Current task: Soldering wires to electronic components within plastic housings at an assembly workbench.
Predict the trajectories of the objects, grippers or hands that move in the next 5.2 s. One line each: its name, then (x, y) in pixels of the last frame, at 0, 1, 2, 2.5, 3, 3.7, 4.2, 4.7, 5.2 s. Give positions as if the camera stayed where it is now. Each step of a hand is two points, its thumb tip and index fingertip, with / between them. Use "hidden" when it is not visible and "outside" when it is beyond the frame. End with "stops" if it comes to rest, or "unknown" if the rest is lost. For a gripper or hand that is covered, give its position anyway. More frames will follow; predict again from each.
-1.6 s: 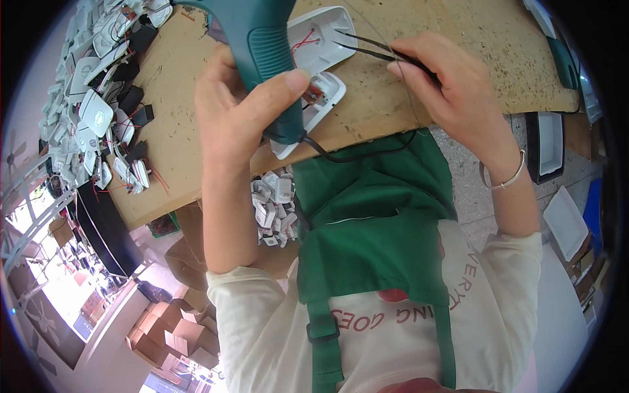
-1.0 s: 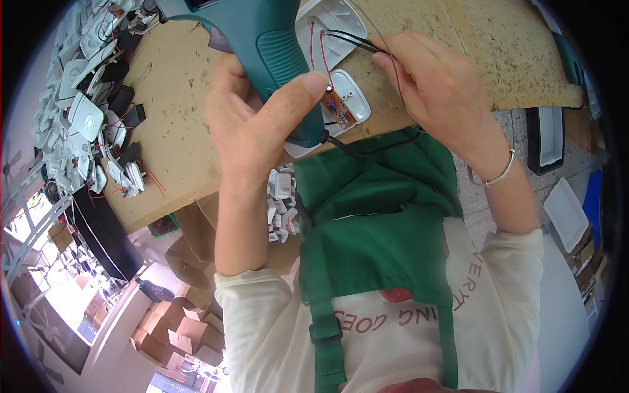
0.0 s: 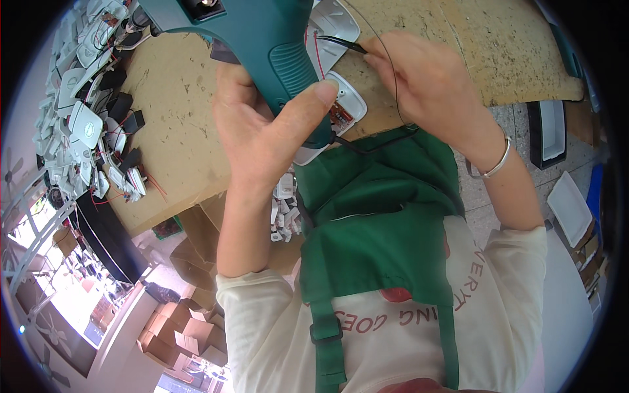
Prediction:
teal soldering gun: (267, 47) (222, 26) (218, 71) (228, 94) (239, 89) (233, 98) (234, 101) (242, 99) (291, 100)
black tweezers: (350, 45) (539, 84) (540, 57) (514, 23) (522, 35) (517, 35) (537, 101) (521, 113) hidden
left hand: (326, 91)/(287, 34) (311, 96)/(264, 44) (367, 167)/(289, 79) (368, 180)/(291, 92) (373, 180)/(307, 95) (372, 195)/(316, 130) (379, 194)/(320, 121) (379, 196)/(318, 119) (388, 186)/(336, 98)
right hand: (376, 63)/(376, 55) (541, 98)/(544, 87) (547, 74)/(545, 63) (523, 41)/(520, 28) (533, 50)/(531, 42) (530, 48)/(525, 36) (545, 104)/(541, 92) (542, 118)/(540, 107) unknown

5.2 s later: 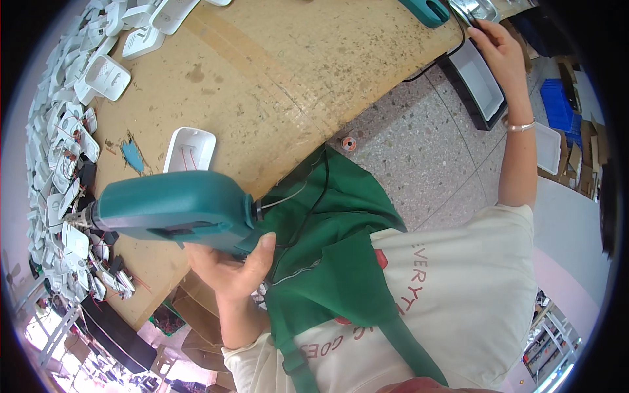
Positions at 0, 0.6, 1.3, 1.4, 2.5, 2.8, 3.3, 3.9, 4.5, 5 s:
teal soldering gun: (182, 209) (226, 174) (395, 112) (394, 111) (377, 78) (379, 77) (369, 73) (357, 65) (321, 97) (278, 87)
white housing with wired circuit lid: (190, 157) (190, 157) (198, 183) (199, 177) (61, 252) hidden hidden hidden hidden hidden
white lid with circuit board and wires: hidden hidden hidden hidden (78, 230) (89, 237) (156, 202) (155, 208) (155, 208) (163, 193)
white plastic housing shell: hidden hidden hidden hidden hidden hidden hidden (138, 85) (226, 112) (205, 150)
black battery block: hidden hidden hidden hidden (101, 216) (103, 219) (122, 221) (124, 224) (126, 226) (128, 220)
left hand: (270, 238)/(212, 194) (293, 223)/(250, 189) (207, 174)/(153, 161) (203, 172)/(159, 159) (75, 234)/(65, 242) (85, 244)/(77, 243) (156, 208)/(131, 200) (129, 95)/(124, 90) (226, 129)/(196, 115) (140, 194)/(135, 185)
right hand: (473, 32)/(473, 23) (423, 110)/(417, 96) (419, 155)/(356, 110) (416, 153)/(357, 109) (400, 124)/(347, 76) (399, 119)/(351, 77) (393, 115)/(341, 73) (381, 102)/(326, 68) (347, 118)/(291, 87) (285, 106)/(261, 66)

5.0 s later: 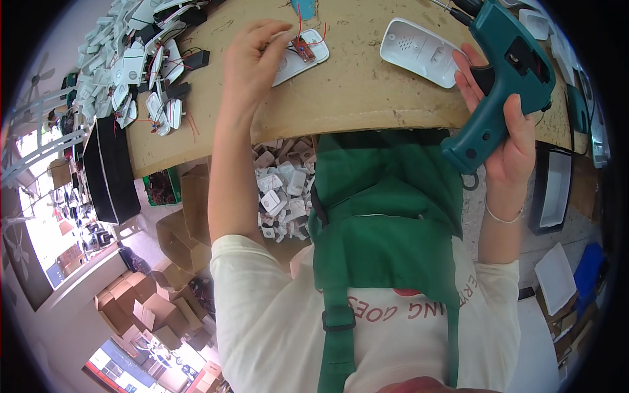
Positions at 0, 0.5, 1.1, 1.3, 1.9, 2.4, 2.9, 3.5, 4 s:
teal soldering gun: (506, 74) (496, 65) (493, 69) (489, 73) (478, 74) (539, 113) (512, 164) (509, 147) (508, 146)
white lid with circuit board and wires: (300, 56) (315, 82) (375, 114) (392, 117) (400, 111) stops
white plastic housing shell: (423, 53) (415, 50) (411, 54) (411, 53) (402, 47) (420, 55) stops
black battery block: (254, 46) (261, 43) (320, 63) stops
left hand: (281, 37)/(281, 27) (325, 61)/(327, 52) (384, 76)/(393, 65) (406, 81)/(409, 72) (411, 74)/(410, 66) (405, 68)/(405, 62) (394, 54)/(398, 48) (397, 49)/(403, 42) (400, 48)/(405, 42)
right hand: (517, 91)/(493, 49) (507, 80)/(483, 37) (496, 81)/(472, 36) (497, 71)/(470, 33) (477, 71)/(453, 40) (523, 136)/(516, 76) (483, 192)/(499, 153) (477, 177)/(491, 153) (477, 175)/(490, 154)

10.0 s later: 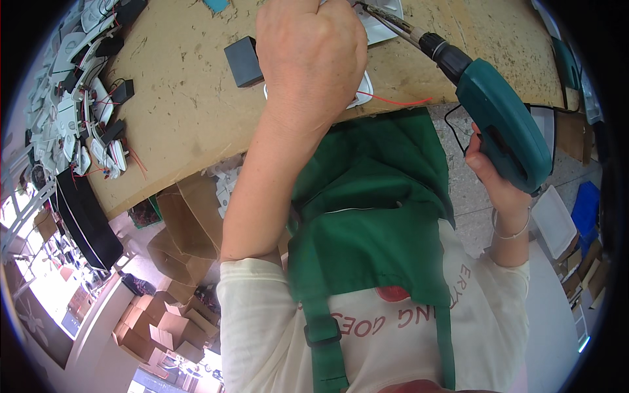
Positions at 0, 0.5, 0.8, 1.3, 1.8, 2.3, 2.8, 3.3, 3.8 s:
teal soldering gun: (499, 120) (503, 126) (498, 123) (495, 117) (498, 120) (497, 125) (516, 138) (525, 130) (517, 134)
right hand: (462, 160)/(473, 122) (463, 164)/(474, 137) (461, 163)/(476, 114) (458, 161)/(469, 122) (459, 162)/(473, 122) (458, 163)/(471, 126) (472, 171)/(482, 128) (528, 186)/(474, 85) (488, 172)/(501, 118)

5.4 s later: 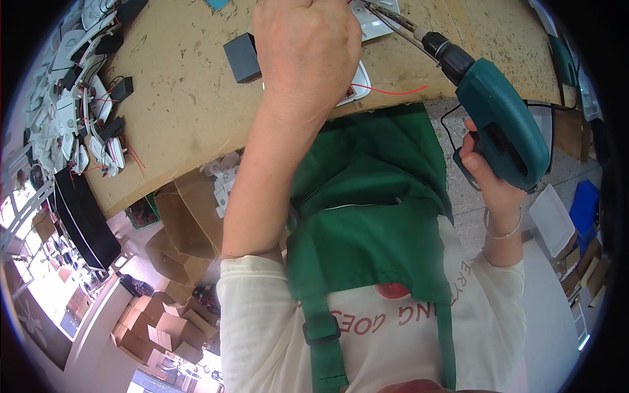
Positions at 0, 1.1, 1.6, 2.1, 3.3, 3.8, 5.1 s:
teal soldering gun: (498, 119) (494, 110) (516, 130) (510, 116) (489, 87) (519, 137) (507, 128)
right hand: (459, 158)/(473, 127) (458, 152)/(471, 109) (477, 169)/(495, 109) (536, 170)/(467, 67) (513, 108)/(440, 46) (488, 179)/(502, 117) (465, 163)/(477, 128)

